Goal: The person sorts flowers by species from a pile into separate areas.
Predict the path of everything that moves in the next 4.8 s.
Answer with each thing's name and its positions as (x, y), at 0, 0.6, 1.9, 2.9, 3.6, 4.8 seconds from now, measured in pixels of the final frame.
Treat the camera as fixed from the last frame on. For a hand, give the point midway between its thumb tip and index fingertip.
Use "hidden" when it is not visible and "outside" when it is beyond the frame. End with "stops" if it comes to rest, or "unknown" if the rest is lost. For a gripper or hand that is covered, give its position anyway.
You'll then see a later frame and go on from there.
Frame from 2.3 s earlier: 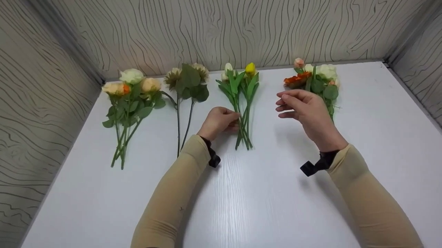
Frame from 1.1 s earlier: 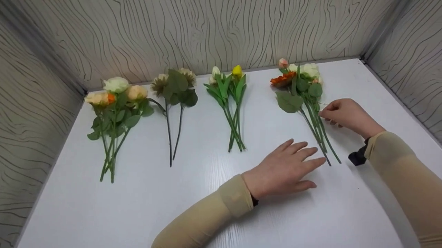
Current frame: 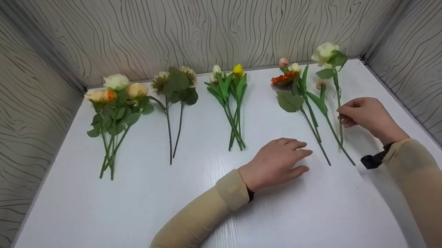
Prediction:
white rose: (336, 86) (297, 61) (272, 90) (105, 110) (107, 113) (109, 116)
left hand: (313, 165) (285, 128) (272, 128) (125, 130) (124, 131) (311, 165)
right hand: (340, 117) (292, 98) (273, 104) (271, 104) (268, 110) (331, 123)

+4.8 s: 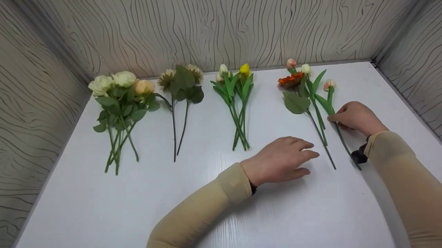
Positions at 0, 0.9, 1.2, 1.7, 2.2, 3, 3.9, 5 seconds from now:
white tulip with pink tinge: (336, 123) (324, 91) (295, 87) (285, 92) (259, 93) (247, 108) (259, 110) (259, 110)
orange sunflower: (305, 109) (305, 109) (305, 109) (305, 109) (305, 109) (305, 109) (307, 111) (292, 76)
left hand: (315, 168) (302, 141) (291, 134) (284, 139) (253, 129) (240, 131) (320, 189) (277, 132)
right hand: (337, 126) (325, 99) (298, 97) (288, 101) (288, 99) (289, 101) (319, 122) (285, 103)

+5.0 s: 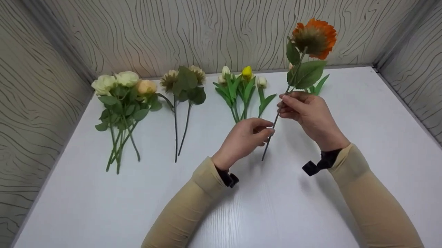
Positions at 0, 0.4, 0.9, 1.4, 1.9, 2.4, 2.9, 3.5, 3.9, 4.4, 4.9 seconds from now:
orange sunflower: (295, 79) (290, 85) (267, 86) (183, 92) (182, 98) (184, 113) stops
pink tulip: (310, 95) (310, 95) (310, 95) (310, 95) (310, 95) (310, 95) (310, 95) (313, 99) (318, 98) (269, 87) (247, 99)
left hand: (279, 135) (277, 138) (255, 133) (191, 127) (190, 133) (190, 124) (269, 140) (315, 179) (302, 156) (265, 113) (259, 113)
right hand: (287, 106) (285, 106) (277, 109) (277, 110) (275, 112) (286, 111) (327, 109) (327, 126) (330, 122) (286, 127) (267, 141)

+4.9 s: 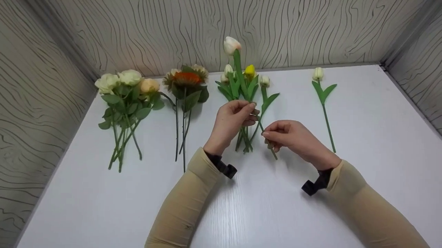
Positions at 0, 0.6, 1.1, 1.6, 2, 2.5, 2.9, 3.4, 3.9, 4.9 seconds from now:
pink tulip: (247, 99) (281, 121) (289, 109) (263, 103) (258, 106) (258, 107) (258, 107) (258, 107) (258, 107) hidden
cream white tulip: (323, 105) (323, 105) (323, 105) (323, 105) (323, 105) (323, 105) (324, 106) (322, 103) (292, 98) (256, 101)
left hand: (260, 112) (284, 139) (279, 142) (257, 124) (258, 126) (292, 155) (299, 171) (290, 156) (279, 141) (247, 126)
right hand: (269, 141) (288, 118) (292, 107) (269, 102) (268, 105) (324, 103) (328, 111) (323, 104) (296, 102) (265, 101)

